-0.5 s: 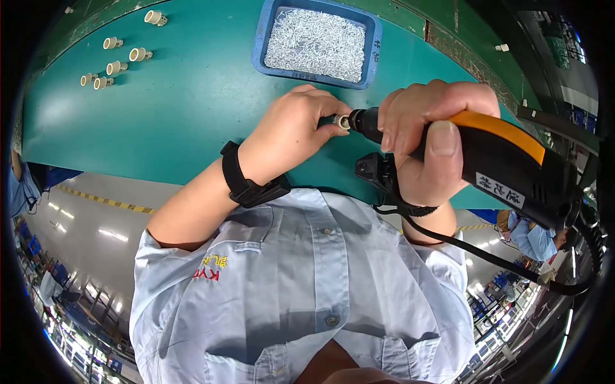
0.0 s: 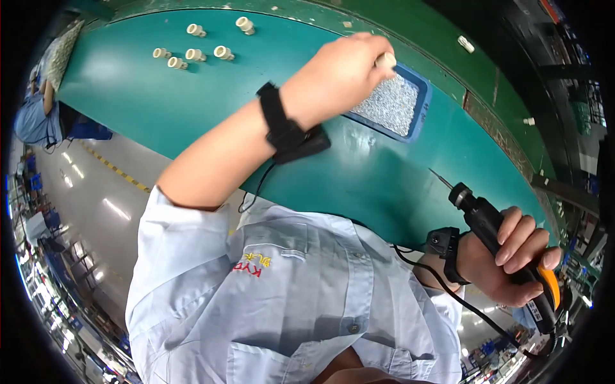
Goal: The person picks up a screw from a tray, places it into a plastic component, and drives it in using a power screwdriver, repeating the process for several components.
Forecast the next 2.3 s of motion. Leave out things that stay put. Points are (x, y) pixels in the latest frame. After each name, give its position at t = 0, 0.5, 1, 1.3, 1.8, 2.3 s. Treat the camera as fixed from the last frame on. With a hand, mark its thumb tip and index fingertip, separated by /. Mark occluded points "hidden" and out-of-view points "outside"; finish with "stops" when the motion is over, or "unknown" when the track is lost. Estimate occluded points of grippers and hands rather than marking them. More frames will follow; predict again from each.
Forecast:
black and orange power screwdriver: (502, 248) (502, 225) (501, 230) stops
cream plastic cylindrical component: (386, 60) outside outside hidden hidden hidden
cream plastic cylindrical component: (245, 25) (305, 75) (372, 146) (375, 157) (378, 171) (378, 171)
left hand: (390, 73)/(387, 61) (257, 11)/(241, 9) (360, 142)/(367, 133) (370, 177)/(378, 170) (386, 136)/(394, 121) (384, 99)/(386, 95)
right hand: (531, 301)/(543, 262) (523, 239)/(521, 212) (521, 246)/(522, 213) (521, 262)/(526, 224) (521, 257)/(525, 220) (521, 256)/(526, 220)

